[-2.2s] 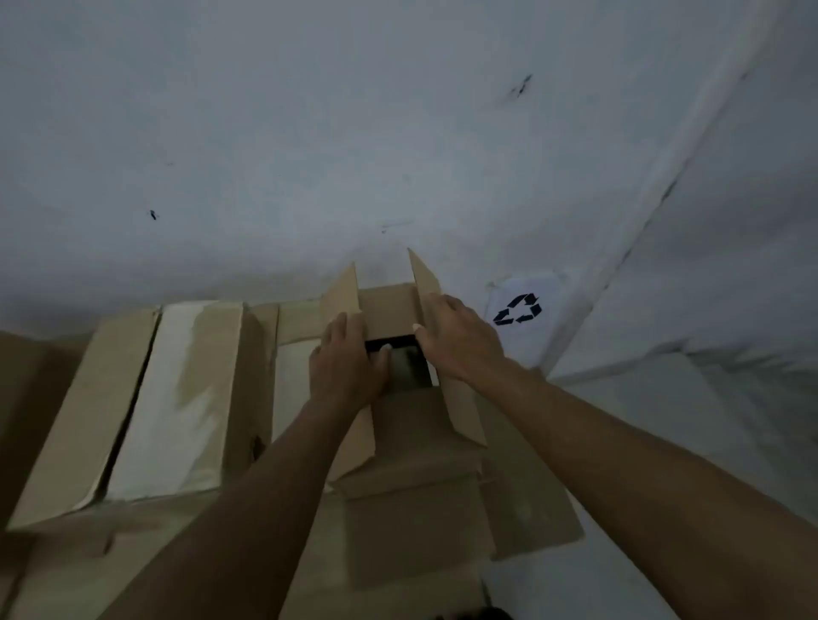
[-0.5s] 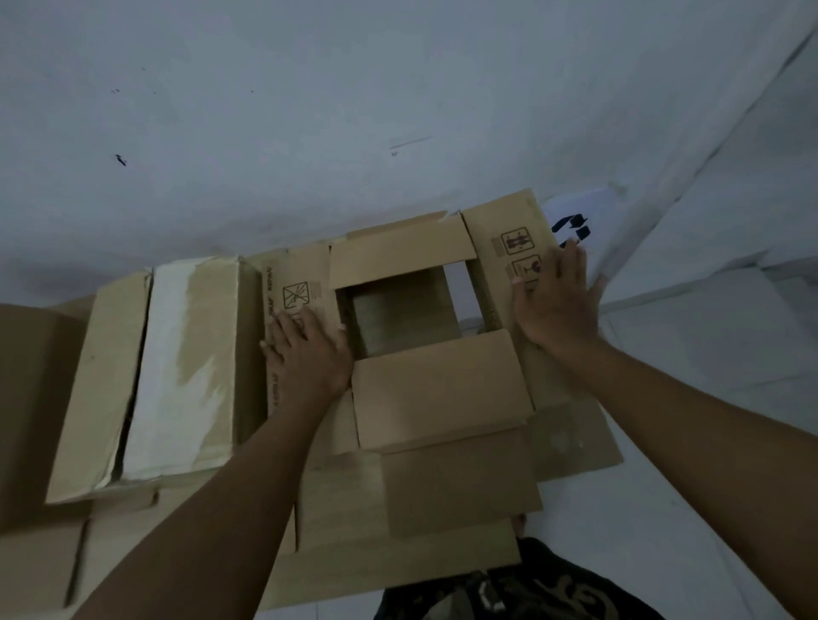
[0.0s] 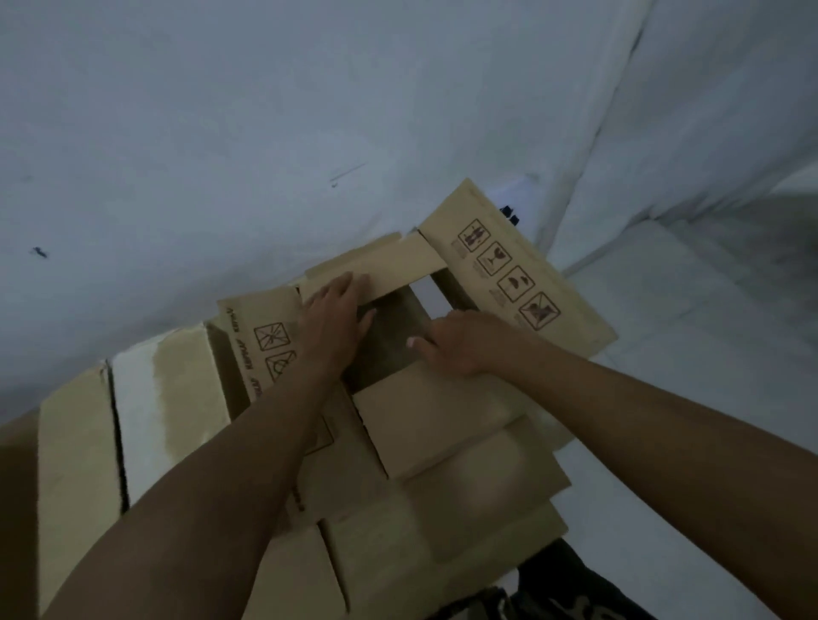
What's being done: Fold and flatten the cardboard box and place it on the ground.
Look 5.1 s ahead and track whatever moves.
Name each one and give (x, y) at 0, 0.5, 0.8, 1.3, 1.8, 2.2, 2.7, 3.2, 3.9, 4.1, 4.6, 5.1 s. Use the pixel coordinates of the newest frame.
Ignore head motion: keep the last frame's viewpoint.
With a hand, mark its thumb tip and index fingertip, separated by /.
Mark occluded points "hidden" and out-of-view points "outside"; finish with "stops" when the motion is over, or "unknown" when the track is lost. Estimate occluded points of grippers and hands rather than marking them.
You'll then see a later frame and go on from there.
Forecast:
brown cardboard box with handling symbols: (409, 358) (408, 377) (405, 380) (402, 374) (406, 380) (417, 377) (450, 372) (462, 372) (479, 315) (469, 331) (448, 393) (442, 392)
left hand: (372, 310)/(360, 276) (344, 239)/(348, 215) (364, 252)/(338, 194) (364, 268)/(347, 273) (319, 307)/(279, 282) (270, 335)/(214, 333) (377, 308)/(383, 306) (486, 340)/(464, 318) (290, 259)/(363, 291) (302, 278)/(340, 302) (306, 327)/(302, 361) (318, 349)/(321, 380)
right hand: (406, 339)/(438, 348) (448, 463)/(469, 432) (442, 484)/(458, 435) (442, 464)/(483, 437) (499, 296)/(516, 274) (535, 254)/(537, 276) (495, 219)/(477, 235) (470, 290)/(459, 286) (538, 175)/(490, 194) (523, 187)/(492, 201) (461, 251)/(485, 268) (461, 284)/(479, 289)

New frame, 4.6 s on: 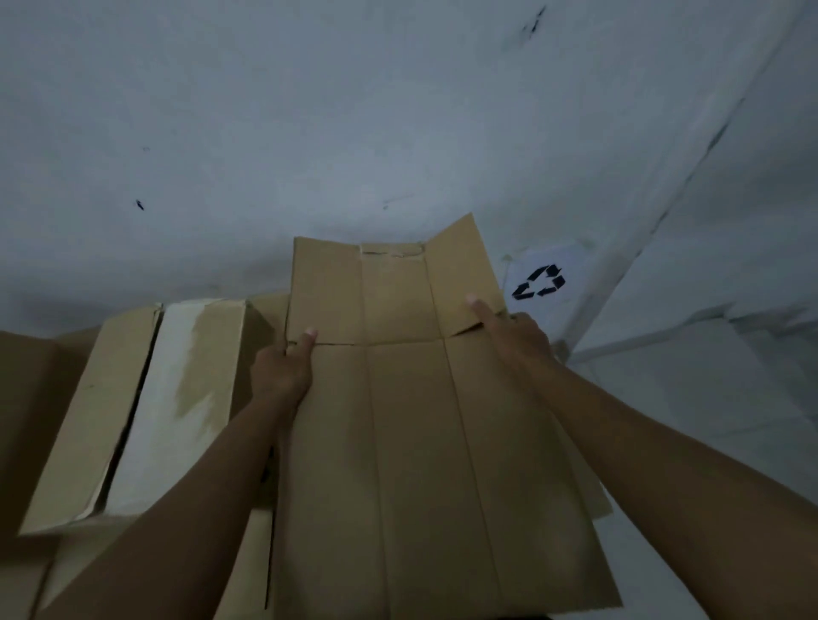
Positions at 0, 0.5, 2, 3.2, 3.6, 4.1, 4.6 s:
brown cardboard box with handling symbols: (422, 422) (423, 414) (549, 405) (578, 451) (554, 451) (538, 447) (539, 447)
left hand: (314, 321)/(307, 350) (327, 344)/(322, 373) (433, 322)/(413, 324) (516, 422)/(505, 422) (502, 426)/(492, 422) (487, 421)/(474, 419) (504, 421)/(485, 412)
right hand: (469, 293)/(499, 316) (475, 325)/(496, 336) (618, 309)/(635, 319) (612, 410)/(621, 417) (579, 413)/(585, 417) (562, 409)/(572, 411) (541, 416)/(546, 399)

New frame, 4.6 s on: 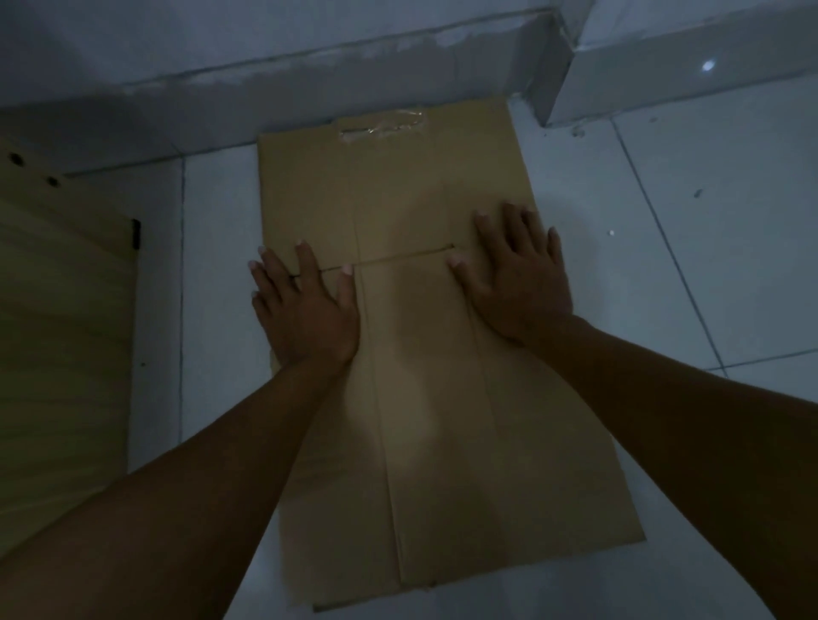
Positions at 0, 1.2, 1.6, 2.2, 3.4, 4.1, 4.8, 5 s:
brown cardboard box with handling symbols: (428, 345) (348, 504) stops

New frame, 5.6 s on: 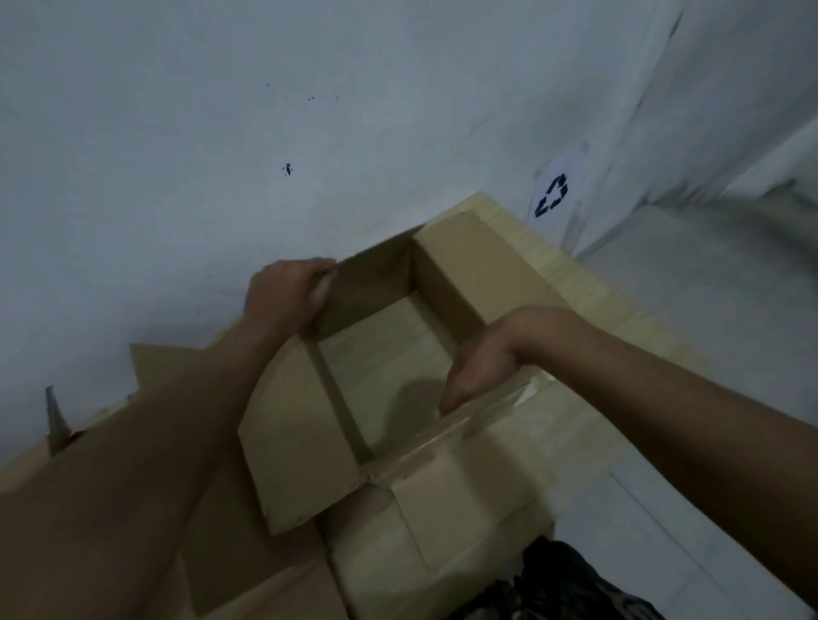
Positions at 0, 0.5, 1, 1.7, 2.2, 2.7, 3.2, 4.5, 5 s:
PICO cardboard box with torn white patches: (390, 364) (395, 365) (402, 366) (411, 365) (440, 367) (487, 368) (481, 341) (492, 367) (486, 365)
left hand: (334, 273)/(333, 262) (337, 267)/(297, 202) (339, 283)/(324, 293) (285, 342)/(224, 371) (294, 319)/(299, 336) (466, 327)/(482, 343) (362, 301)/(361, 324) (391, 367)/(360, 409) (423, 401)/(386, 424)
right hand: (431, 416)/(453, 413) (430, 467)/(471, 432) (429, 450)/(481, 422) (489, 282)/(530, 265) (504, 246)/(492, 257) (427, 257)/(445, 258) (494, 262)/(481, 261) (525, 274)/(528, 273) (519, 285)/(527, 260)

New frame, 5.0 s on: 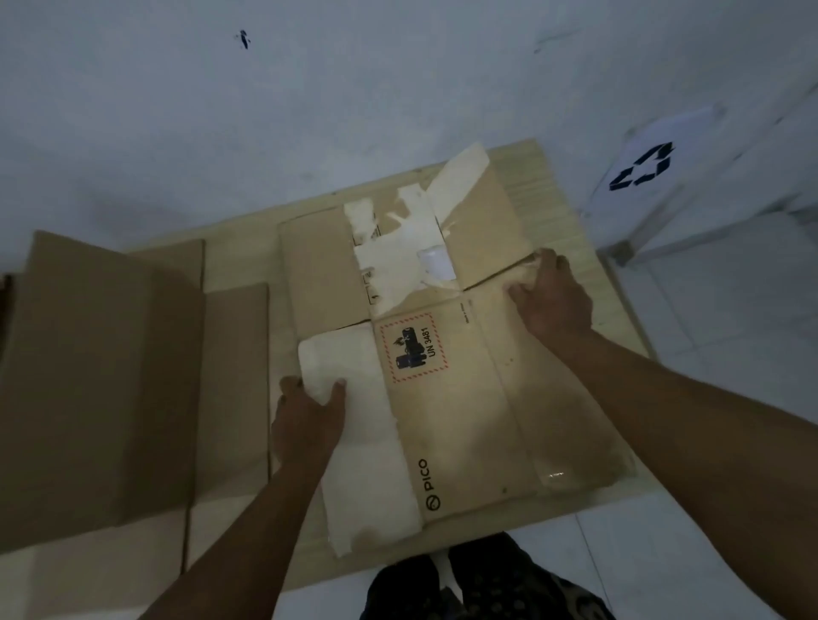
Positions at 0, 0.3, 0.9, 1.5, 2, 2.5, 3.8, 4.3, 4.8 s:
PICO cardboard box with torn white patches: (428, 364) (429, 356) (425, 360) (512, 348) (771, 296) (812, 328) (597, 360) (586, 347) (586, 347)
left hand: (339, 379)/(297, 384) (372, 336)/(348, 313) (365, 312)/(295, 326) (406, 260)/(389, 279) (710, 188)/(676, 207) (776, 254)/(743, 271) (556, 334)/(539, 339) (558, 319)/(534, 314) (603, 311)/(583, 301)
right hand: (511, 283)/(538, 255) (487, 291)/(498, 263) (490, 275)/(538, 265) (601, 243)/(622, 254) outside outside (637, 319)/(646, 319) (618, 308)/(626, 296) (641, 305)/(641, 290)

